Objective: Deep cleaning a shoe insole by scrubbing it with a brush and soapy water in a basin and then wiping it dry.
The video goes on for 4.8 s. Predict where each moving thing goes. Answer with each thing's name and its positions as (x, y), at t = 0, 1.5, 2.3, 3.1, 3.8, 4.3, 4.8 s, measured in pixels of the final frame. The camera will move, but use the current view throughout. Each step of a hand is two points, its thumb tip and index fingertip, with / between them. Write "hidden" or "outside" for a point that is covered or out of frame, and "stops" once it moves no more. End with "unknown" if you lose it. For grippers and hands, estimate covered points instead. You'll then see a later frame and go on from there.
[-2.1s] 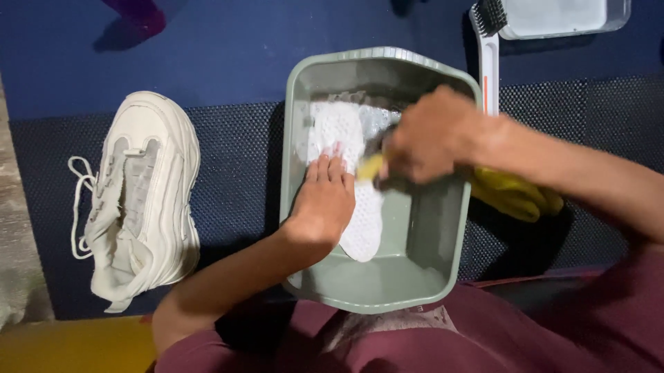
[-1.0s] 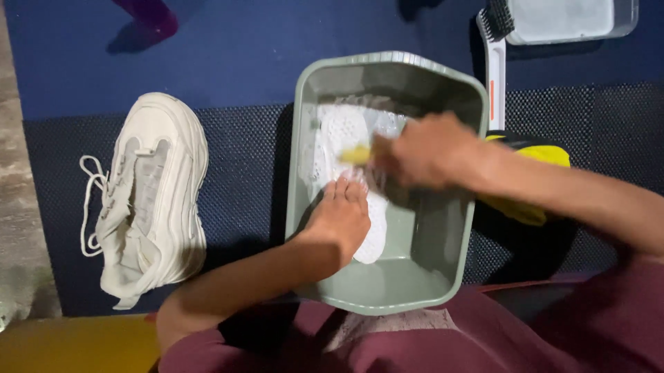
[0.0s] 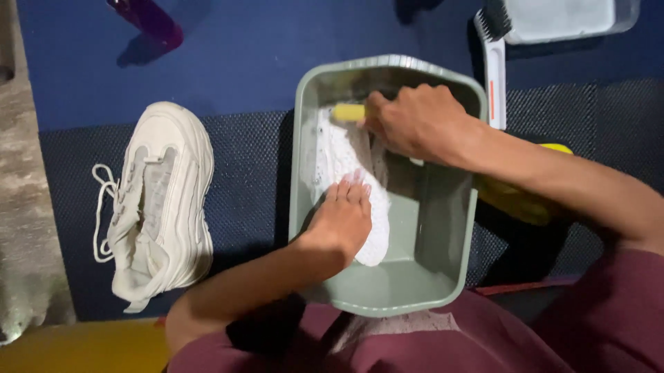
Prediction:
white shoe insole: (358, 186) (354, 187) (359, 185) (357, 187) (362, 184) (359, 187) (398, 188)
yellow-handled scrub brush: (357, 113) (372, 123) (358, 118) (372, 133) (522, 46) (521, 15) (623, 14)
left hand: (354, 216)/(366, 190) (355, 213)/(367, 192) (357, 209)/(369, 190) (356, 211)/(365, 195) (322, 134)/(346, 117) (317, 128)/(344, 111) (390, 147)/(389, 122)
right hand: (378, 127)/(380, 103) (392, 154)/(401, 121) (383, 137)/(383, 117) (389, 145)/(397, 134) (508, 95)/(497, 47) (497, 44)/(504, 12) (588, 13)/outside

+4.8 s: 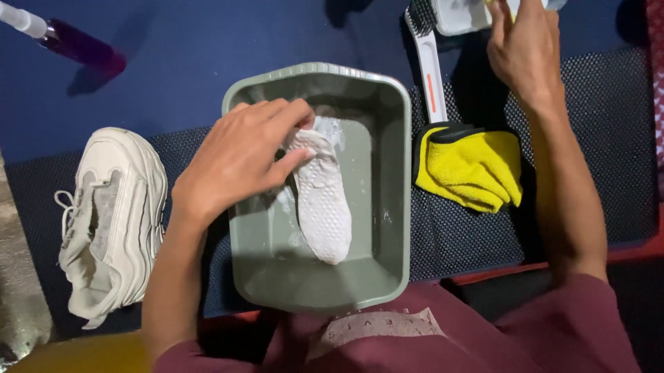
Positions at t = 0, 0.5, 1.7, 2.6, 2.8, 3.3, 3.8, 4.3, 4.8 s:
white shoe insole: (322, 194) (325, 186) (329, 168) (322, 163) (325, 160) (330, 182) (311, 168) (301, 190) (309, 189)
yellow-handled scrub brush: (506, 6) (482, 13) (410, 45) stops
yellow and gray microfiber cloth: (469, 168) (469, 168) hidden (377, 174) (374, 170) (365, 134) (352, 163) (341, 145) (348, 137)
left hand: (310, 155)/(304, 131) (317, 171)/(331, 106) (311, 194)/(318, 161) (301, 212)/(321, 162) (303, 212)/(313, 153) (301, 220)/(316, 159) (290, 229)/(302, 142) (285, 231)/(301, 140) (286, 232)/(307, 152)
right hand: (498, 3)/outside (496, 22)/(510, 14) unknown

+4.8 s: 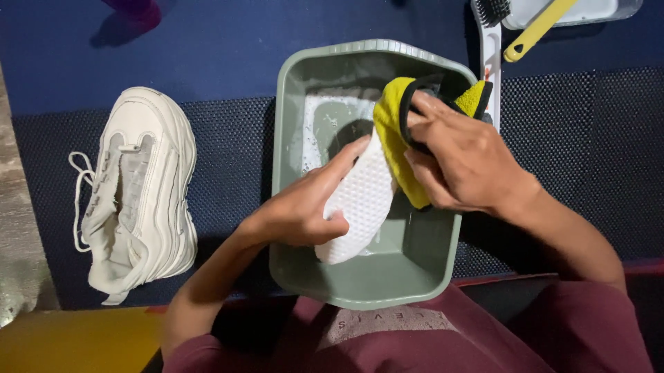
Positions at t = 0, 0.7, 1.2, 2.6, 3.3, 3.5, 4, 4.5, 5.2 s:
white shoe insole: (370, 176) (391, 155) (380, 174) (361, 127) (388, 99) (398, 94) (328, 91) (365, 103) (338, 64)
yellow and gray microfiber cloth: (420, 124) (539, 133) (481, 145) (431, 163) (433, 159) (449, 154) (450, 163) (445, 142) (439, 147)
left hand: (342, 219)/(370, 136) (354, 210)/(377, 132) (362, 202)/(374, 145) (356, 117)/(357, 75) (374, 87)/(390, 47) (374, 71)/(383, 29) (258, 28)/outside (340, 54)/(346, 8) (294, 9)/outside
right hand: (415, 154)/(419, 140) (626, 136)/(635, 109) (501, 162)/(533, 146) (405, 231)/(405, 237) (380, 224)/(390, 225) (386, 210)/(375, 204) (474, 232)/(472, 233) (459, 193)/(443, 182) (436, 207)/(420, 199)

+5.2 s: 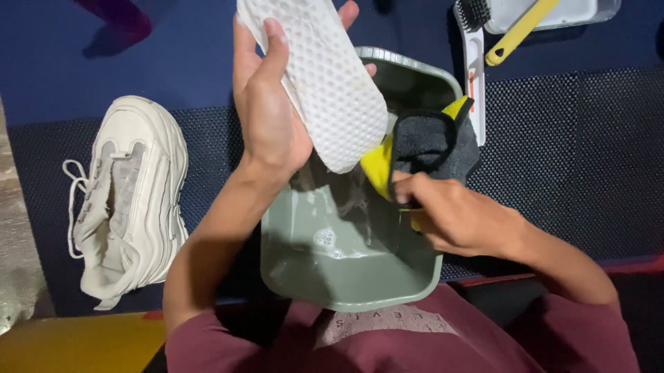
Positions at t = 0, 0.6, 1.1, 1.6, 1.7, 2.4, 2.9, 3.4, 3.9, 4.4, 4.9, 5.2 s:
white shoe insole: (320, 73) hidden hidden (358, 21) (362, 23) (363, 29) (361, 38) (375, 51) (391, 65) (400, 67) (379, 97) (388, 68)
yellow and gray microfiber cloth: (423, 150) (472, 124) (395, 69) (414, 83) (421, 84) (521, 105) (432, 90) (548, 80) (514, 130) (432, 103) (434, 103) (403, 107)
right hand: (422, 210)/(406, 202) (487, 157)/(501, 155) (356, 108)/(362, 109) (353, 128)/(362, 105) (362, 127)/(371, 108) (585, 92)/(603, 78) (439, 130)/(431, 121) (548, 117)/(614, 20) (468, 153)/(470, 114) (406, 152)/(409, 132) (413, 164)/(410, 147) (388, 155)/(405, 138)

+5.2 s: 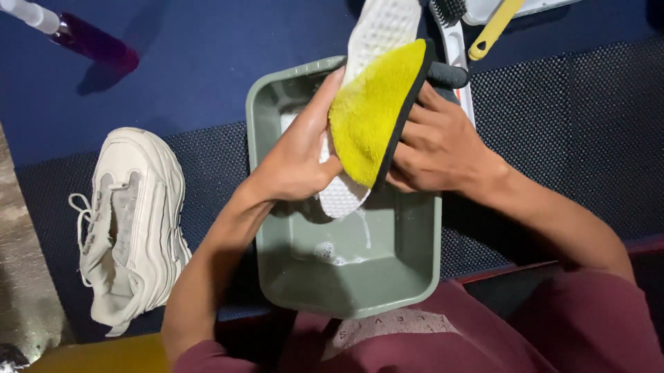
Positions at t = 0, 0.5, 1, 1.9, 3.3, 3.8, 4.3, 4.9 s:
white shoe insole: (358, 78) (369, 129) (356, 150) (363, 187) (359, 163) (350, 165) (345, 157) (353, 159)
yellow and gray microfiber cloth: (381, 112) (425, 54) (544, 132) (452, 170) stops
left hand: (366, 146)/(359, 59) (357, 172)/(360, 93) (343, 158)/(356, 175) (333, 179)/(331, 195) (320, 210)/(326, 191) (318, 205)/(321, 180) (317, 202)/(319, 176) (296, 208)/(318, 186)
right hand: (372, 161)/(388, 142) (422, 87)/(404, 70) (582, 175)/(560, 143) (394, 140)/(391, 79) (378, 97)/(367, 105) (372, 107)/(373, 110) (390, 120)/(386, 122) (406, 119)/(371, 114)

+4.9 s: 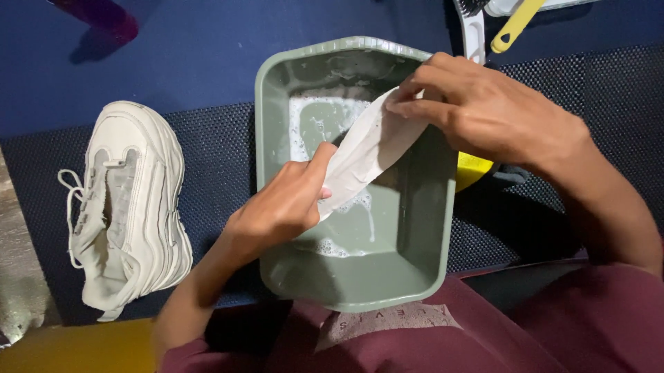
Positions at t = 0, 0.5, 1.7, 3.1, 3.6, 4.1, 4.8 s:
white shoe insole: (369, 148) (369, 158) (365, 161) (354, 170) (355, 174) (352, 171) (351, 167)
left hand: (306, 196)/(329, 174) (325, 207)/(332, 174) (309, 200)/(328, 189) (340, 136)/(350, 132) (322, 154)/(350, 156) (360, 157)/(351, 139) (342, 155)/(336, 127)
right hand: (428, 109)/(392, 101) (412, 85)/(401, 88) (381, 100)/(381, 99) (406, 110)/(391, 98) (409, 138)/(366, 110) (405, 116)/(389, 103) (409, 118)/(394, 114)

